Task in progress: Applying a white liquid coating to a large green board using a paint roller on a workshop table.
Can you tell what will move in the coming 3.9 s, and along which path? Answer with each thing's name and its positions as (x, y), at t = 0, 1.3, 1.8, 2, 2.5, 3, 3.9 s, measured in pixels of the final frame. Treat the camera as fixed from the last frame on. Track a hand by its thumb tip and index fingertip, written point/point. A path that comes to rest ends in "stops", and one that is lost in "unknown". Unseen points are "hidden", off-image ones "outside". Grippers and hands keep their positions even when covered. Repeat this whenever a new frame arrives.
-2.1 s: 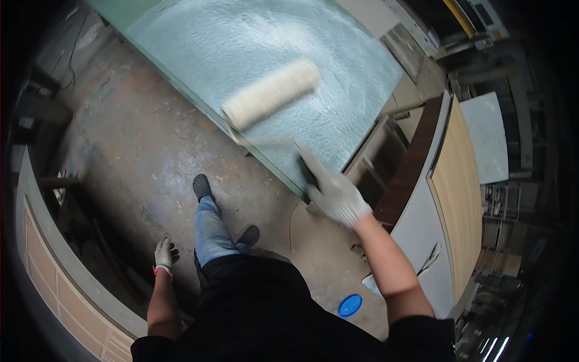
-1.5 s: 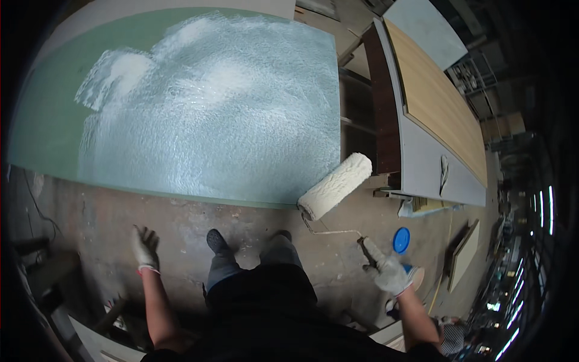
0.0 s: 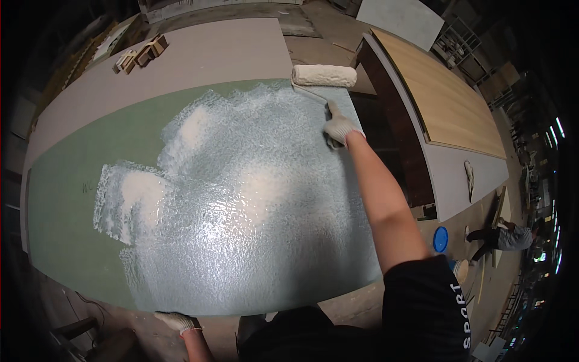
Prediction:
white paint roller: (324, 76) (344, 135) (368, 225) (375, 186) (368, 242) (316, 85) (225, 89)
left hand: (156, 310)/(159, 292) (174, 306)/(157, 299) (164, 299)/(152, 296) (170, 298)/(159, 295) (146, 287)/(142, 284) (141, 312)/(144, 296) (150, 308)/(151, 296)
right hand: (331, 131)/(330, 104) (350, 210)/(355, 177) (357, 301)/(371, 271) (358, 256)/(371, 227) (369, 316)/(378, 287) (305, 135)/(297, 107) (260, 144)/(247, 114)

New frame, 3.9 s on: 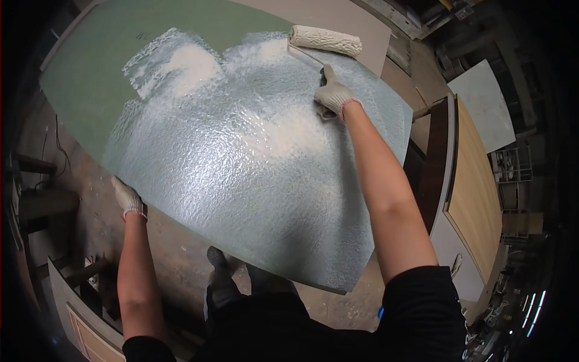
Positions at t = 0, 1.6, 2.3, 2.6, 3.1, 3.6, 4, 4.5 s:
white paint roller: (326, 41) (344, 228) (180, 186) (335, 244) (169, 181) (209, 199) (360, 261) (255, 153)
left hand: (113, 175)/(121, 167) (224, 332)/(216, 327) (197, 310)/(200, 305) (204, 313)/(206, 309) (219, 332)/(222, 329) (193, 313)/(194, 308) (199, 304)/(199, 300) (179, 288)/(179, 284)
right hand: (322, 101)/(327, 74) (392, 288)/(381, 270) (268, 250)/(244, 211) (388, 300)/(376, 281) (261, 237)/(228, 202) (305, 258)/(279, 227) (395, 315)/(392, 299) (304, 243)/(302, 205)

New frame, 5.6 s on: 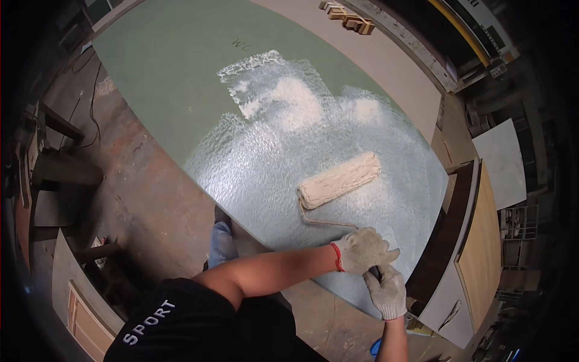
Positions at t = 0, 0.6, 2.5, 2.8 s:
white paint roller: (339, 180) (245, 39) (277, 53) (320, 144)
left hand: (371, 263)/(386, 251) (275, 91)/(285, 79) (298, 117)/(311, 106) (335, 241)/(346, 227)
right hand: (367, 273)/(372, 262) (269, 90)/(281, 90) (291, 108)/(299, 111) (333, 241)/(335, 235)

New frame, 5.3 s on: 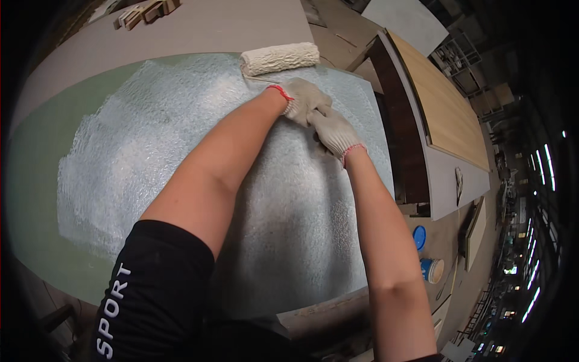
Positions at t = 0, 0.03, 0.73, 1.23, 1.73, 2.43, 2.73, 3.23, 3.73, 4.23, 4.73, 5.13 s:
white paint roller: (280, 59) (277, 60) (318, 216) (62, 219) (257, 225) (49, 265) (128, 255) (49, 269) (117, 278) (49, 283) (158, 288) (64, 276)
left hand: (317, 131)/(323, 121) (318, 133)/(324, 123) (379, 277)/(381, 260) (132, 215)/(122, 197) (360, 249)/(351, 231) (103, 259)/(93, 246) (223, 280)/(210, 265) (94, 269)/(89, 258) (200, 312)/(188, 299) (98, 288)/(89, 275) (252, 329)/(240, 317) (123, 289)/(115, 278)
right hand: (311, 113)/(313, 116) (313, 119)/(314, 121) (384, 289)/(383, 273) (124, 226)/(126, 208) (364, 266)/(357, 246) (93, 275)/(97, 254) (217, 298)/(221, 276) (84, 283)/(87, 262) (200, 328)/(200, 309) (87, 300)/(90, 282) (253, 350)/(253, 334) (117, 305)/(120, 289)

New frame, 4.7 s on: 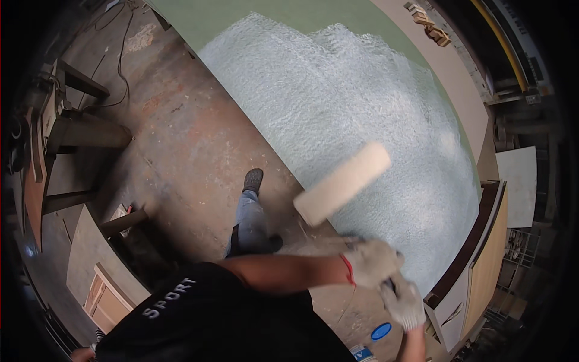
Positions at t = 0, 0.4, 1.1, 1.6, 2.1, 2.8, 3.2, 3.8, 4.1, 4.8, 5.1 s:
white paint roller: (342, 183) (264, 68) (389, 238) (426, 271) (430, 175) (417, 158) (410, 173) (241, 24) (340, 143) (221, 39) (306, 147)
left hand: (380, 268)/(383, 255) (321, 151)/(324, 137) (386, 316)/(399, 305) (406, 327)/(416, 322) (432, 237)/(431, 230) (423, 227)/(422, 219) (431, 233)/(432, 227) (291, 79)/(287, 68) (384, 225)/(380, 214) (258, 107)/(262, 98) (346, 232)/(344, 221)
right hand: (379, 281)/(384, 271) (318, 155)/(322, 148) (389, 324)/(395, 314) (407, 343)/(413, 333) (445, 240)/(441, 234) (437, 233)/(433, 225) (443, 241)/(442, 228) (294, 69)/(298, 67) (392, 230)/(395, 213) (262, 101)/(268, 90) (356, 242)/(362, 222)

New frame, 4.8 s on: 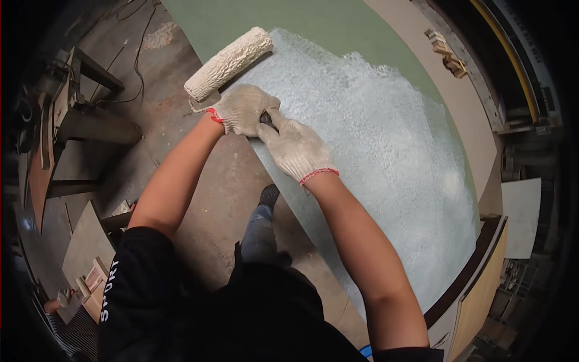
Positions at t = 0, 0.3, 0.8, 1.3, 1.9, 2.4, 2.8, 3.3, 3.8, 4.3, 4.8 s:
white paint roller: (228, 64) (306, 177) (344, 218) (228, 69) (371, 317) (383, 215) (325, 54) (396, 278) (395, 299) (418, 99) (415, 255)
left hand: (263, 132)/(268, 123) (337, 260)/(336, 249) (361, 292)/(363, 284) (262, 141)/(265, 129) outside/(367, 360) (382, 285)/(384, 276) (333, 123)/(337, 111) (373, 330)/(379, 322) (370, 346)/(374, 343) (405, 155)/(406, 147) (385, 310)/(388, 304)
right hand: (264, 133)/(273, 119) (345, 272)/(354, 252) (367, 305)/(375, 290) (264, 141)/(272, 132) outside (386, 296)/(390, 285) (343, 121)/(341, 118) (380, 341)/(383, 333) (375, 356)/(376, 352) (415, 157)/(408, 155) (393, 319)/(392, 314)

